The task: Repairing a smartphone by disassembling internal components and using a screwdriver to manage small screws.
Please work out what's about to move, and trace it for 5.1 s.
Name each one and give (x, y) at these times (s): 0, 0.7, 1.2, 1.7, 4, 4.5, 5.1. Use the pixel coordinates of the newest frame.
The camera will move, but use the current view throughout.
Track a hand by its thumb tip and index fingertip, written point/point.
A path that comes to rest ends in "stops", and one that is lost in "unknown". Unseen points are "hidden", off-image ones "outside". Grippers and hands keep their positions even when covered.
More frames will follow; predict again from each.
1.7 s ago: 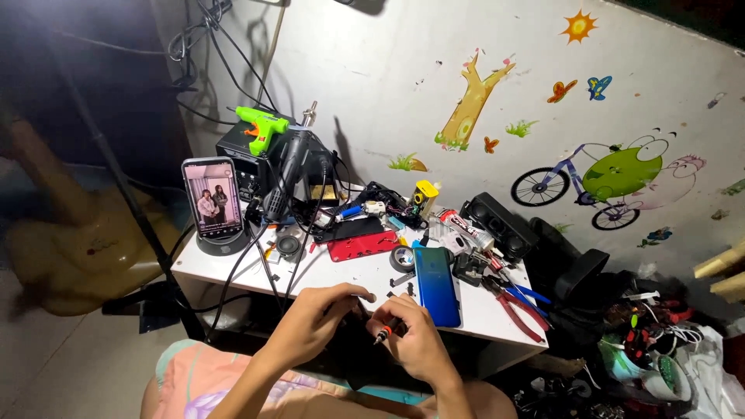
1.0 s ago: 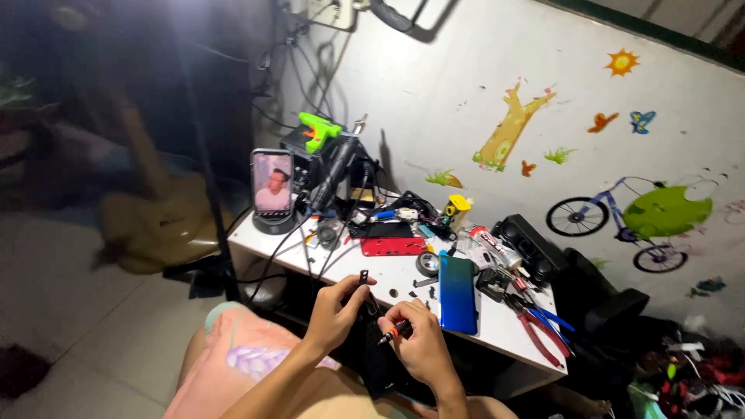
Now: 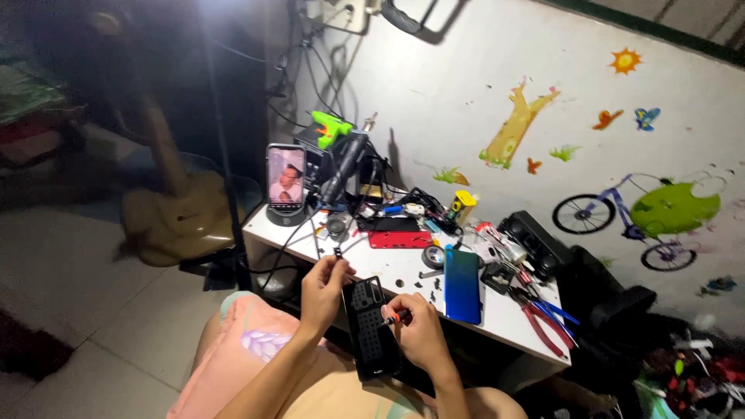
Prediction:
orange and black screwdriver: (398, 317) (434, 302) (434, 302) (436, 303) (579, 338) (588, 312) (571, 313)
black phone back cover: (371, 327) (389, 275) (379, 258) (377, 254) (525, 305) (539, 288) (523, 293)
small camera lens cover: (338, 253) (346, 261) (340, 272) (345, 293) hidden hidden (398, 368)
left hand: (344, 262)/(348, 270) (349, 268)/(354, 277) (344, 281)/(336, 291) (342, 296)/(348, 282) unknown
right hand: (382, 308)/(388, 321) (417, 289)/(421, 310) (416, 288)/(417, 307) (417, 289)/(418, 308) (559, 326)/(557, 340) (573, 306)/(586, 328) (565, 307)/(567, 312)

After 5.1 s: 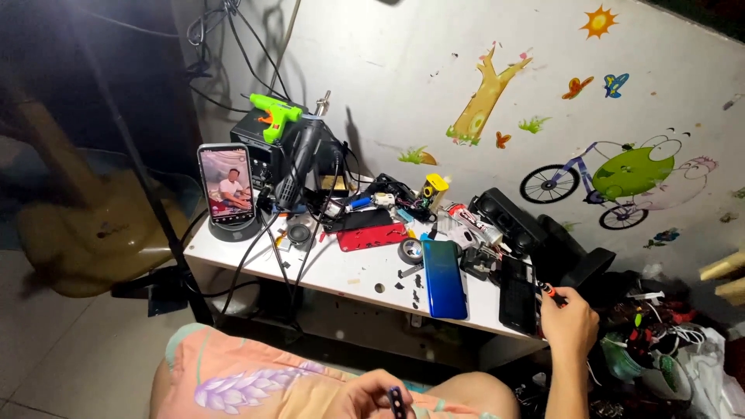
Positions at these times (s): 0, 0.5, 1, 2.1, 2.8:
orange and black screwdriver: (554, 296) (506, 295) (422, 383) (436, 307) (451, 305)
small camera lens cover: (397, 403) (386, 407) (377, 351) (392, 282) (400, 287)
left hand: (400, 418)/(408, 396) (385, 408)/(395, 396) (377, 357)/(376, 339) (381, 289)/(385, 274) (235, 223)/(237, 194)
right hand: (548, 291)/(549, 294) (482, 295)/(492, 295) (388, 372)/(388, 369) (400, 288)/(396, 290) (414, 286)/(412, 290)

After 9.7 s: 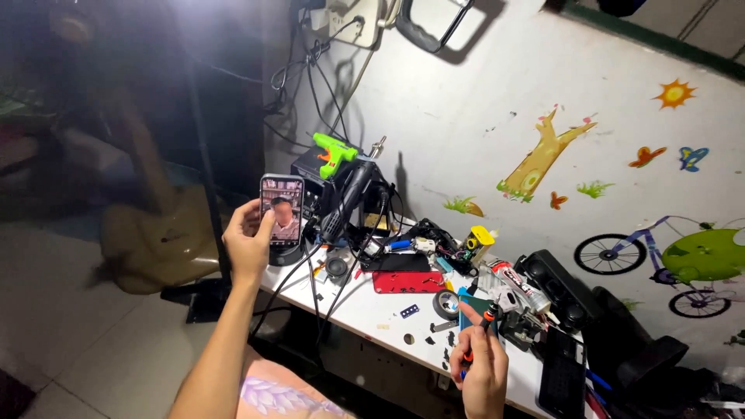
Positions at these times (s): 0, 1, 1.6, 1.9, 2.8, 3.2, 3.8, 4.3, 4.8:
orange and black screwdriver: (481, 333) (487, 334) (509, 340) (552, 340) (523, 338) (492, 327) (472, 333) (427, 342) (440, 359)
blue gradient phone back cover: (475, 314) (475, 314) (475, 314) (475, 314) (490, 326) (456, 346) (400, 338) (379, 320) (377, 326)
left hand: (270, 212)/(263, 201) (268, 211)/(261, 202) (261, 210)/(258, 203) (257, 209)/(254, 202) (359, 291)/(364, 282) (417, 324)/(422, 299) (391, 299)/(400, 298) (362, 280)/(377, 273) (352, 273)/(391, 266)
right hand: (479, 323)/(454, 314) (486, 328)/(467, 307) (506, 336)/(494, 313) (547, 349)/(550, 346) (477, 342)/(505, 339) (490, 352)/(440, 332) (453, 338)/(445, 348) (434, 355)/(428, 326) (411, 370)/(393, 351)

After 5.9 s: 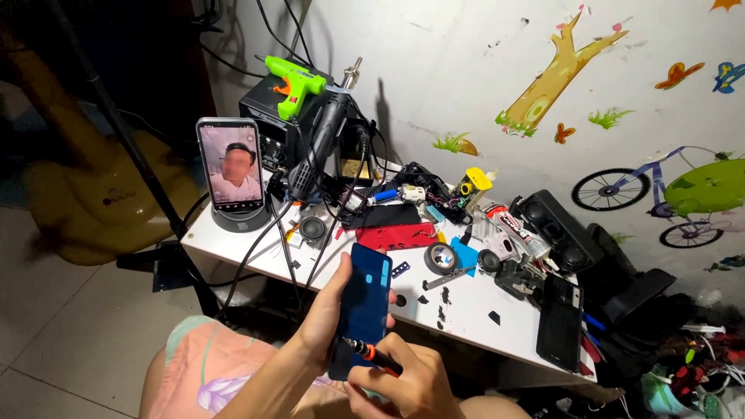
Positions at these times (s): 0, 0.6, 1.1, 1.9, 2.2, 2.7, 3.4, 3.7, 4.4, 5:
orange and black screwdriver: (375, 355) (364, 363) (356, 382) (352, 388) (387, 374) (376, 384) (366, 380) stops
blue gradient phone back cover: (363, 305) (372, 313) (374, 318) (382, 330) (364, 326) (351, 319) (350, 322) (353, 325) (353, 331) (354, 333)
left hand: (344, 251)/(388, 281) (358, 258)/(401, 288) (358, 259)/(403, 287) (367, 268)/(415, 296) (340, 258)/(400, 291) (302, 255)/(378, 263) (302, 259)/(377, 260) (305, 261)/(383, 273) (309, 264)/(390, 279) (311, 265)/(391, 280)
right hand: (348, 377)/(354, 379) (343, 384)/(361, 391) (340, 387)/(361, 406) (330, 406)/outside (382, 397)/(361, 381) (388, 395)/(377, 375) (382, 384)/(365, 374) (374, 378)/(364, 373) (384, 389)/(369, 384) (377, 387)/(372, 379)

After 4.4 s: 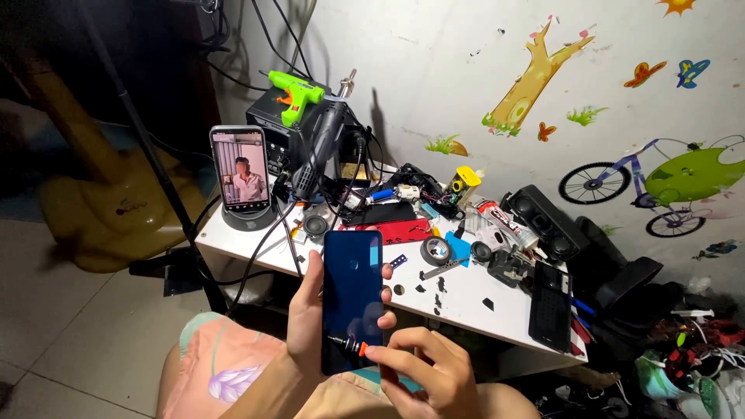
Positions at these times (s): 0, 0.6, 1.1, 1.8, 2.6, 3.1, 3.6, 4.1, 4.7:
orange and black screwdriver: (370, 351) (369, 347) (463, 338) (533, 361) (508, 384) (557, 395) (475, 341) (490, 329) (489, 353)
blue gradient phone back cover: (353, 300) (354, 301) (361, 322) (386, 344) (397, 344) (404, 342) (411, 334) (411, 363) (416, 347)
left hand: (313, 249)/(385, 261) (314, 250)/(386, 262) (329, 257)/(406, 285) (396, 331)/(423, 320) (409, 340)/(435, 331) (412, 349)/(430, 322) (385, 350)/(416, 306) (416, 337)/(421, 345) (405, 323)/(416, 285)
right hand: (383, 358)/(369, 351) (377, 356)/(371, 347) (445, 339)/(470, 337) (536, 354)/(521, 345) (521, 394)/(521, 379) (577, 407)/(558, 383) (443, 328)/(443, 344) (458, 314)/(450, 319) (475, 345)/(468, 331)

